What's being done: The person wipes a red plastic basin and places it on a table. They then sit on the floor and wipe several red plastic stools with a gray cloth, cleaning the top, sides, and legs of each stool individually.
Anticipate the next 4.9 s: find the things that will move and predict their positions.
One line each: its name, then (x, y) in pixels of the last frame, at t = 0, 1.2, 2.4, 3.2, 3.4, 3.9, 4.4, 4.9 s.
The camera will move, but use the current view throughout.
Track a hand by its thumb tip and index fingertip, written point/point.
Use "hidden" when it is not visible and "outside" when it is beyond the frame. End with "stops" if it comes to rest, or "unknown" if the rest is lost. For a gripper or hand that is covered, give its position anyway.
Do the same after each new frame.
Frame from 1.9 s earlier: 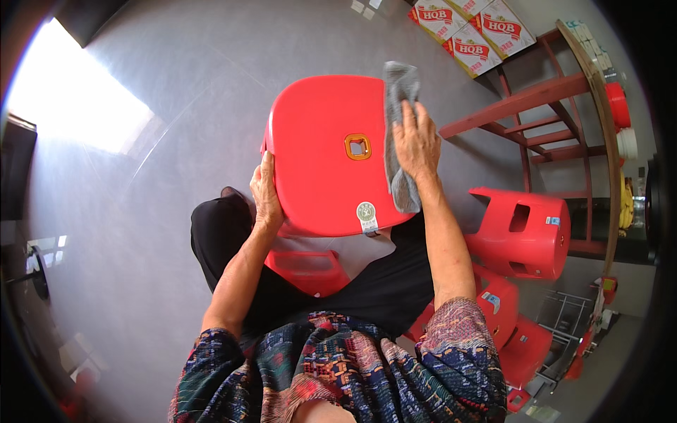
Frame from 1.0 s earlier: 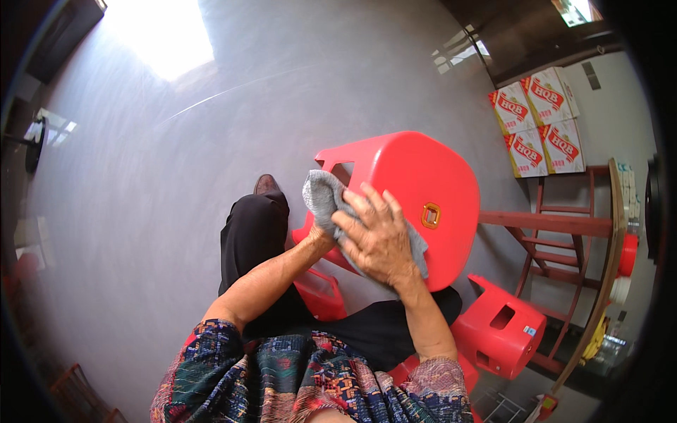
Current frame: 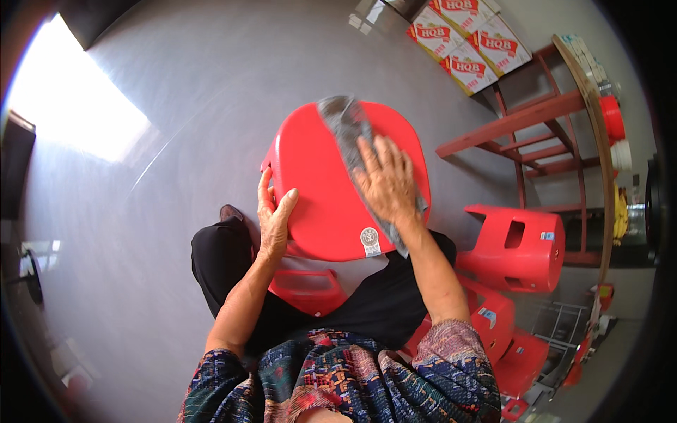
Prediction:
red plastic stool: (344, 182) (333, 182) (328, 202) (320, 206) (322, 204) (325, 202) (304, 200) (313, 201)
gray cloth: (362, 159) (398, 181) (385, 189) (374, 121) (355, 125) (288, 166) (270, 101) (278, 129)
left hand: (292, 189)/(272, 170) (276, 130)/(277, 140) (238, 218)/(250, 219) (240, 229)/(252, 225) (238, 222)/(253, 218) (254, 219)/(272, 227) (272, 229)/(280, 233) (257, 219)/(278, 224)
right hand: (359, 174)/(366, 142) (403, 151)/(384, 150) (382, 206)/(383, 182) (372, 120)/(371, 113) (355, 131)/(356, 117) (268, 188)/(256, 169) (265, 107)/(267, 101) (258, 149)/(263, 144)

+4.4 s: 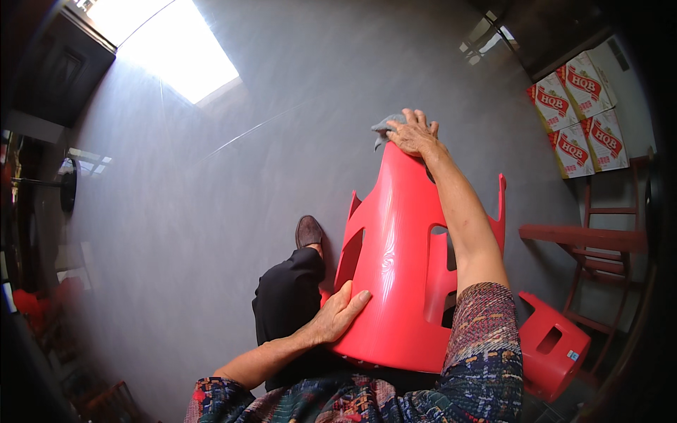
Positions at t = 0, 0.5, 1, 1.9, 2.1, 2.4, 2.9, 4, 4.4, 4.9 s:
red plastic stool: (407, 270) (415, 273) (424, 279) (425, 278) (419, 272) (410, 275) (409, 273) (415, 283) (418, 279) (423, 274)
gray cloth: (397, 129) (403, 173) (407, 319) (428, 339) (409, 301) (397, 214) (420, 192) (506, 236) (456, 336) (475, 292)
left hand: (366, 291)/(367, 288) (353, 273)/(366, 276) (324, 254)/(375, 262) (352, 267)/(374, 262) (351, 269)/(366, 254) (368, 268)/(369, 275) (357, 263)/(374, 269) (371, 264)/(375, 273) (358, 259)/(368, 259) (372, 273)/(364, 242)
right hand: (390, 135)/(392, 126) (375, 188)/(378, 180) (354, 348)/(364, 314) (392, 362)/(394, 332) (366, 318)/(364, 283) (374, 216)/(372, 203) (371, 195)/(376, 182) (509, 241)/(505, 243) (469, 345)/(470, 328) (486, 272)/(471, 266)

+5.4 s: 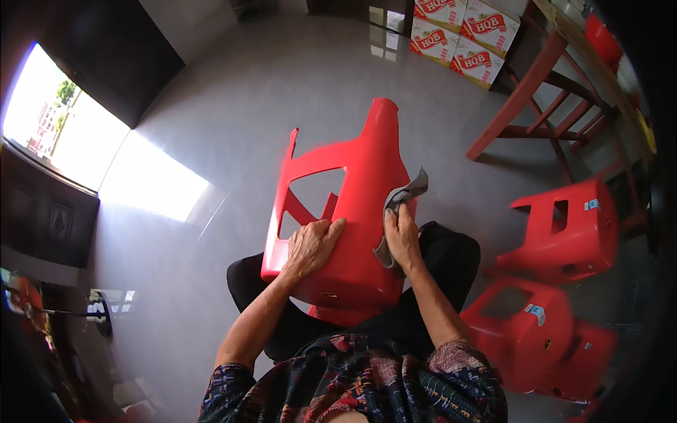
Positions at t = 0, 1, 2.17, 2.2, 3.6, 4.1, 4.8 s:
red plastic stool: (341, 211) (342, 210) (326, 203) (324, 204) (320, 208) (320, 210) (333, 220)
gray cloth: (400, 206) (338, 148) (314, 240) (313, 241) (358, 188) (365, 164) (390, 197)
left hand: (346, 221)/(330, 242) (309, 235)/(316, 255) (293, 247)/(296, 244) (290, 246)/(294, 242) (263, 233)/(282, 230) (258, 236)/(275, 233) (355, 240)/(344, 245)
right hand: (389, 211)/(394, 203) (336, 160)/(337, 140) (310, 261)/(297, 245) (307, 258)/(294, 243) (365, 203)/(365, 183) (371, 174)/(369, 163) (390, 205)/(393, 193)

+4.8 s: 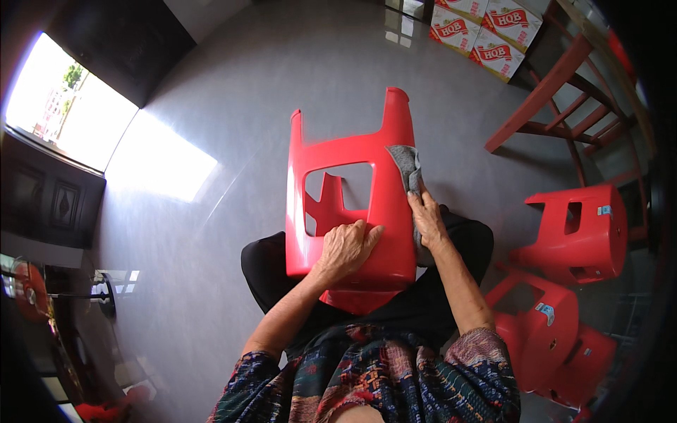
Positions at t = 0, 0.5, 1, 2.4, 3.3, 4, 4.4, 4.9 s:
red plastic stool: (351, 206) (357, 207) (349, 215) (344, 214) (351, 221) (354, 219) (348, 217) (343, 210)
gray cloth: (410, 185) (373, 185) (375, 105) (374, 184) (322, 159) (398, 169) (382, 176) (354, 122)
left hand: (374, 229)/(361, 233) (365, 251)/(352, 266) (367, 263)/(353, 274) (379, 262)/(367, 273) (387, 266)/(377, 276) (385, 266)/(373, 275) (380, 268)/(362, 278) (362, 260)/(348, 269)
right hand: (410, 194)/(413, 181) (376, 192)/(372, 170) (383, 113)/(388, 97) (346, 190)/(346, 168) (300, 181)/(303, 177) (406, 180)/(396, 160) (389, 200)/(383, 179) (363, 149)/(361, 132)

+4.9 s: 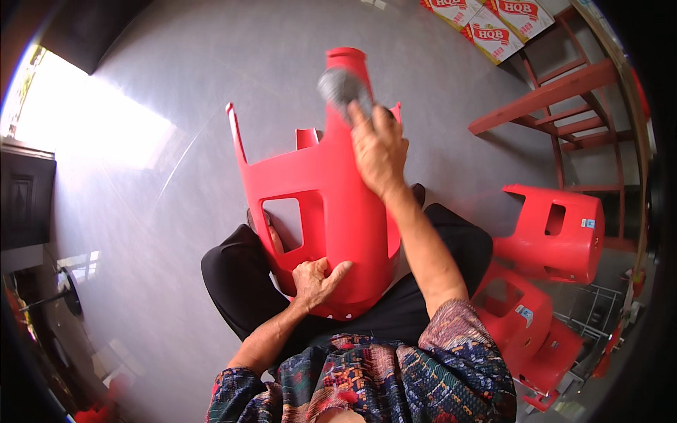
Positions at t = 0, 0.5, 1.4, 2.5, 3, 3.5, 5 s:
red plastic stool: (323, 201) (315, 196) (304, 192) (307, 191) (332, 191) (338, 203) (338, 199)
gray cloth: (347, 95) (386, 119) (334, 221) (404, 180) (429, 202) (404, 236) (320, 188)
left hand: (348, 264)/(330, 271) (313, 261)/(315, 257) (280, 249)/(291, 251) (284, 253)/(293, 248) (252, 242)/(270, 231) (343, 262)/(328, 251) (330, 266)/(330, 260)
right hand: (356, 131)/(356, 108) (387, 138)/(390, 130) (365, 249)/(354, 227) (406, 182)/(400, 181) (424, 188)/(414, 189) (394, 235)/(404, 206) (342, 202)/(334, 184)

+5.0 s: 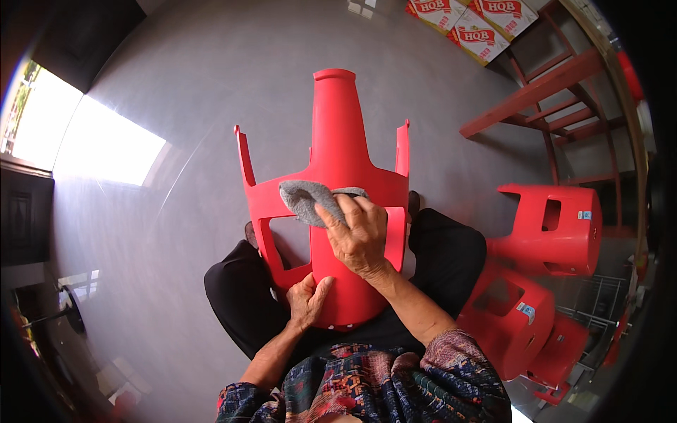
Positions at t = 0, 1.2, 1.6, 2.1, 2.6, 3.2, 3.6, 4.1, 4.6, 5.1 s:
red plastic stool: (333, 211) (328, 219) (321, 224) (334, 224) (351, 194) (394, 145) (405, 99) (398, 82) (399, 77) (334, 76)
gray cloth: (315, 202) (261, 196) (309, 162) (389, 267) (399, 243) (467, 178) (469, 141) (443, 143) (446, 138) (433, 133)
left hand: (329, 277)/(330, 271) (364, 279)/(352, 280) (362, 276)/(344, 285) (342, 265)/(330, 276) (309, 158)/(292, 152) (330, 147)/(314, 136) (353, 82)/(332, 93) (363, 44)/(343, 64) (362, 51)/(348, 64) (280, 71)/(279, 84)
right hand: (337, 214)/(328, 198) (280, 211)/(276, 203) (327, 187)/(317, 173) (381, 275)/(386, 256) (388, 233)/(376, 224) (475, 138)/(458, 139) (471, 138)/(459, 139) (445, 131)/(443, 131) (451, 127)/(445, 125) (442, 125)/(436, 117)

